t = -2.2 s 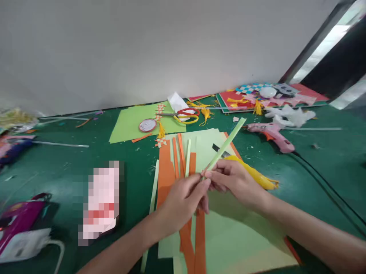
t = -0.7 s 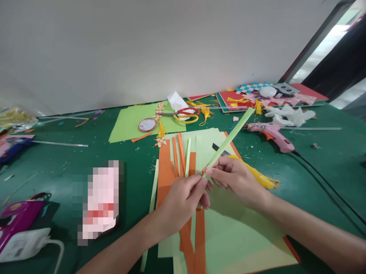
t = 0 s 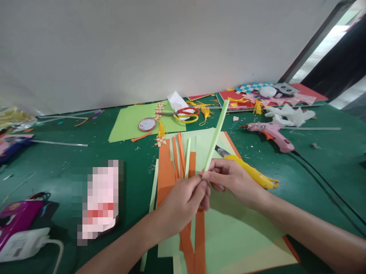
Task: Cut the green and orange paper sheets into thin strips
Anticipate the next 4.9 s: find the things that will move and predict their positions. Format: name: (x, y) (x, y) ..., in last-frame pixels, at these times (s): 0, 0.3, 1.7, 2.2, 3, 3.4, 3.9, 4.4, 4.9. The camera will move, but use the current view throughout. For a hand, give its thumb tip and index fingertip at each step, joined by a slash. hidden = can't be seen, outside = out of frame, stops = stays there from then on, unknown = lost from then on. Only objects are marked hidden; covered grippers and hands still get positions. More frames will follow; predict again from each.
folded light green paper strip: (216, 140) (223, 138) (207, 152) (210, 151) (210, 156) (212, 156) (211, 155) (216, 151) (216, 148)
right hand: (203, 176)/(212, 182) (204, 174)/(214, 183) (204, 175)/(216, 182) (204, 171)/(216, 178) (203, 174)/(212, 180) (203, 171)/(214, 180) (202, 175)/(209, 182) (202, 172)/(210, 181) (207, 166)/(220, 175)

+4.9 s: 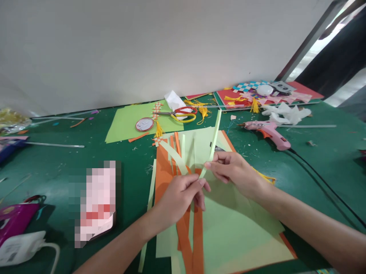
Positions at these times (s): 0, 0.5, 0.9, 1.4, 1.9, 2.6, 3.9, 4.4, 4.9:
folded light green paper strip: (213, 147) (216, 144) (229, 141) (231, 144) (225, 146) (211, 164) (198, 184) (197, 187) (195, 192)
right hand: (204, 165)/(217, 174) (200, 173)/(211, 181) (204, 166)/(217, 173) (201, 173)/(212, 178) (207, 164)/(219, 170) (208, 164)/(219, 170) (204, 167)/(217, 175) (201, 172)/(213, 179) (200, 174)/(211, 181)

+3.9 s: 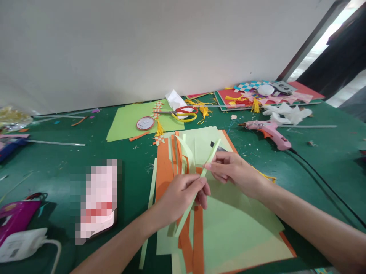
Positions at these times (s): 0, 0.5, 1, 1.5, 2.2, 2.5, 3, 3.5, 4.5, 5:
folded light green paper strip: (198, 183) (197, 185) (196, 191) (193, 197) (187, 206) (188, 204) (186, 209) (186, 207) (221, 218) (216, 218)
left hand: (207, 178)/(208, 198) (207, 175)/(208, 194) (205, 175)/(208, 195) (207, 178)/(208, 198) (208, 178)/(208, 199) (205, 174)/(208, 195) (207, 179)/(207, 201) (207, 179)/(205, 202) (204, 169)/(199, 180) (201, 167)/(198, 178)
right hand: (205, 166)/(218, 174) (201, 170)/(213, 178) (201, 173)/(212, 180) (206, 165)/(217, 173) (216, 149)/(225, 157) (207, 167)/(210, 171) (208, 179)/(209, 184) (219, 160)/(220, 161) (205, 179)/(209, 183) (203, 177)/(209, 182)

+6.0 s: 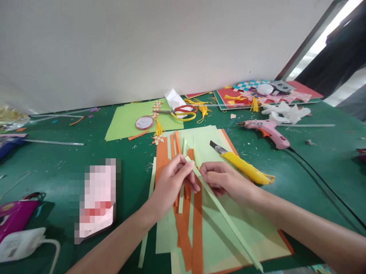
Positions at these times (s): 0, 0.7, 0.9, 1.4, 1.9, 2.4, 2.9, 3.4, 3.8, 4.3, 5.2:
folded light green paper strip: (222, 211) (210, 194) (208, 191) (199, 176) (188, 164) (177, 150) (165, 147) (159, 141) (176, 150) (205, 201) (192, 200)
left hand: (196, 161)/(189, 174) (201, 166)/(198, 177) (197, 162)/(194, 175) (195, 162)/(194, 176) (193, 160)/(192, 172) (190, 159)/(189, 173) (187, 155)/(187, 169) (177, 150)/(178, 163) (190, 159)/(179, 174) (197, 165)/(190, 195) (153, 155)/(155, 155)
right hand: (204, 180)/(207, 184) (203, 179)/(206, 183) (204, 180)/(209, 183) (203, 180)/(208, 184) (204, 181)/(209, 183) (206, 180)/(209, 182) (207, 180)/(210, 179) (205, 167)/(203, 164) (202, 172)/(198, 168) (205, 176)/(194, 175) (205, 178)/(187, 174)

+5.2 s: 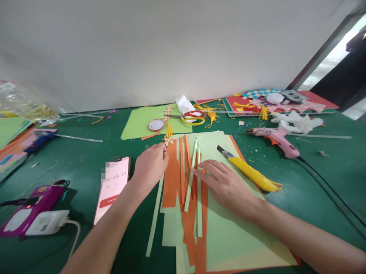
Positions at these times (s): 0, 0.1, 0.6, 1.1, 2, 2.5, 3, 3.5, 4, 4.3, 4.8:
thin light green paper strip: (157, 204) (157, 204) (153, 191) (173, 185) (177, 155) stops
wider light green paper strip: hidden hidden hidden hidden hidden hidden (200, 155) (200, 155) (206, 164) (197, 156) (197, 197)
left hand: (164, 154)/(165, 155) (164, 156)/(165, 153) (165, 150)/(168, 142) (174, 149)/(174, 142) (198, 171)/(202, 169) (201, 176)/(206, 165) (206, 182)/(207, 183) (203, 178)/(201, 181) (209, 181)/(206, 176) (201, 164)/(202, 178) (208, 170)/(209, 188)
right hand: (211, 179)/(195, 174) (212, 179)/(195, 174) (208, 181)/(194, 176) (209, 181)/(196, 177) (214, 175)/(204, 174) (214, 176)/(206, 170) (213, 173)/(207, 167) (212, 173)/(208, 172) (219, 164)/(213, 164) (213, 185)/(200, 181) (214, 164)/(206, 174)

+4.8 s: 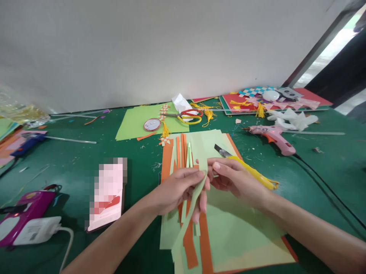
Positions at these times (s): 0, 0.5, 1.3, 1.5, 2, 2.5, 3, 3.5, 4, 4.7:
wider light green paper strip: (194, 198) (203, 195) (201, 192) (203, 191) (197, 200) (188, 213) (178, 216) stops
left hand: (205, 171)/(207, 189) (212, 182)/(211, 199) (217, 188)/(215, 197) (216, 188)/(211, 201) (212, 182)/(212, 197) (214, 182)/(215, 197) (214, 181)/(213, 192) (211, 180)/(207, 198) (213, 184)/(210, 199) (212, 181)/(209, 201)
right hand: (211, 165)/(204, 175) (212, 165)/(208, 171) (209, 169)/(213, 175) (210, 164)/(209, 167) (207, 171)/(211, 177) (205, 172)/(212, 181) (205, 172)/(212, 180) (207, 170)/(211, 177) (205, 173)/(214, 180) (206, 175)/(214, 185)

